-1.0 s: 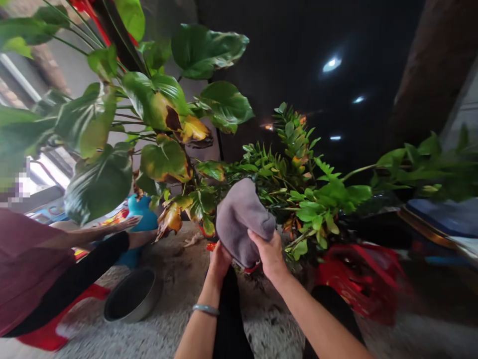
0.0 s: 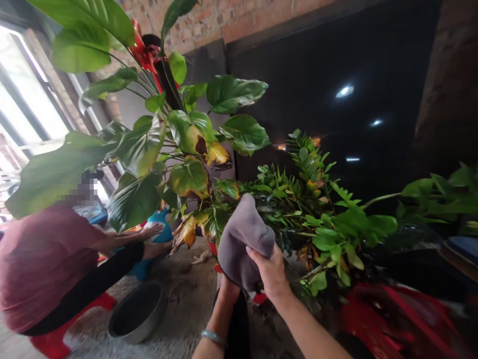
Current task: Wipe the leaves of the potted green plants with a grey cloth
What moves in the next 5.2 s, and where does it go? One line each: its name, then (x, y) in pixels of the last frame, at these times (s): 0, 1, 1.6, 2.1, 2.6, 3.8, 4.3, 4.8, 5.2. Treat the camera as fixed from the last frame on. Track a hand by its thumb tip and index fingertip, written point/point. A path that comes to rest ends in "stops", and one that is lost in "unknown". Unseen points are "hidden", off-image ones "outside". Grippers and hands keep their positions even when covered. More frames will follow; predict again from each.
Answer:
grey cloth: (243, 242) (249, 246) (267, 227) (282, 246) (290, 293) (262, 228) (296, 334) outside (356, 326)
right hand: (246, 246)/(252, 235) (250, 250)/(254, 244) (262, 242)/(269, 232) (282, 252)/(291, 247) (294, 288)/(295, 289) (264, 238)/(270, 231) (309, 333)/(302, 322) outside (370, 320)/(372, 313)

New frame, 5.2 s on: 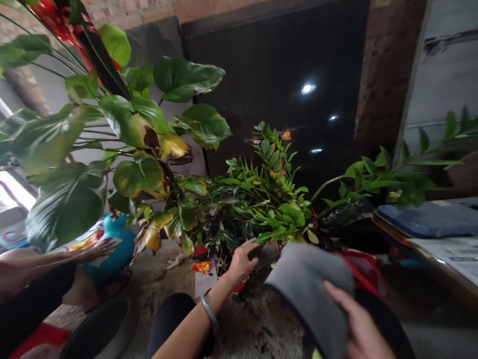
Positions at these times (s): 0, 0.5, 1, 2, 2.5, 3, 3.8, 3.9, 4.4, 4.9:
grey cloth: (310, 294) (287, 309) (277, 290) (205, 255) (200, 259) (211, 246) (243, 271) (236, 302) (237, 266) (223, 271)
left hand: (254, 260)/(266, 247) (260, 269)/(270, 252) (258, 283)/(262, 267) unknown
right hand: (320, 286)/(322, 280) (297, 303)/(298, 294) (283, 276)/(281, 275) (209, 255)/(215, 245) (204, 257)/(205, 244) (219, 241)/(222, 232) (244, 258)/(247, 260) (241, 279)/(244, 278) (236, 282)/(240, 270) (251, 267)/(249, 255)

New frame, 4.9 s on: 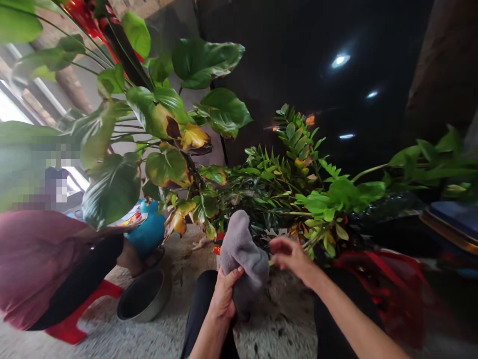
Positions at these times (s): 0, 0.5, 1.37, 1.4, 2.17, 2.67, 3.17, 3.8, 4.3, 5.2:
grey cloth: (243, 258) (226, 217) (244, 251) (236, 237) (240, 222) (242, 214) (247, 208) (249, 247) (229, 243) (241, 202)
left hand: (247, 266)/(238, 256) (228, 221)/(219, 213) (235, 255)/(234, 236) (230, 245)/(227, 229) unknown
right hand: (271, 257)/(268, 245) (276, 228)/(274, 223) (286, 227)/(273, 232) stops

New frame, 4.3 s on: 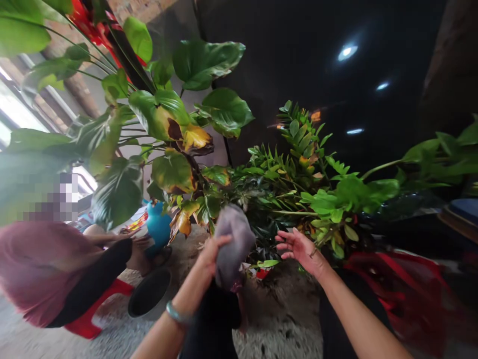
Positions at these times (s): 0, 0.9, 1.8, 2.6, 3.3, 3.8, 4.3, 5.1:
grey cloth: (233, 244) (244, 202) (250, 232) (244, 255) (248, 252) (251, 238) (254, 242) (233, 243)
left hand: (239, 251)/(239, 247) (246, 214)/(240, 199) (244, 238)/(244, 218) (239, 248)/(240, 239) (241, 254)/(243, 233) (247, 244)/(245, 223) (246, 247)/(248, 225) (233, 236)/(229, 230)

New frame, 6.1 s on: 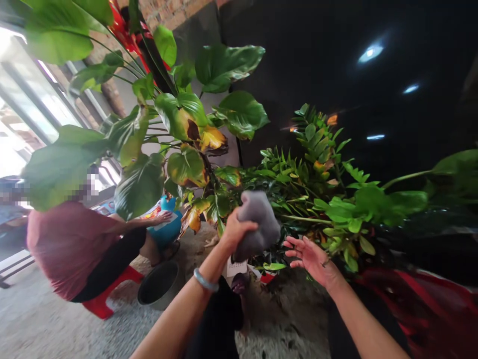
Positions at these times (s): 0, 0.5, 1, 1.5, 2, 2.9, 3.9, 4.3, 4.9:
grey cloth: (256, 225) (263, 230) (261, 231) (233, 229) (233, 226) (245, 238) (260, 250) (258, 285) (247, 271)
left hand: (257, 228)/(251, 215) (260, 238)/(256, 221) (258, 239)/(254, 222) (235, 231)/(233, 229) (233, 229)/(229, 223) (243, 241)/(238, 229) (250, 255)/(252, 232) (251, 278)/(255, 254) (243, 265)/(237, 248)

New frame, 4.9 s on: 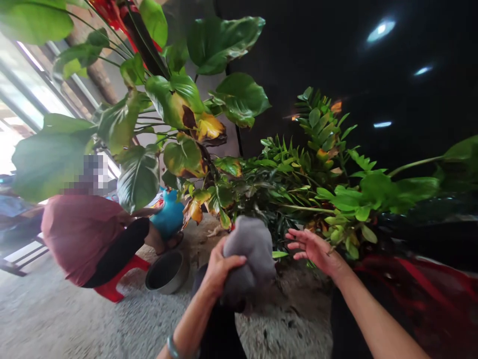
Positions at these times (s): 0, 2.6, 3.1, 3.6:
grey cloth: (249, 259) (264, 283) (266, 280) (266, 278)
left hand: (244, 254)/(239, 238) (261, 287)/(260, 265) (263, 283)/(262, 260) (259, 271)/(259, 254)

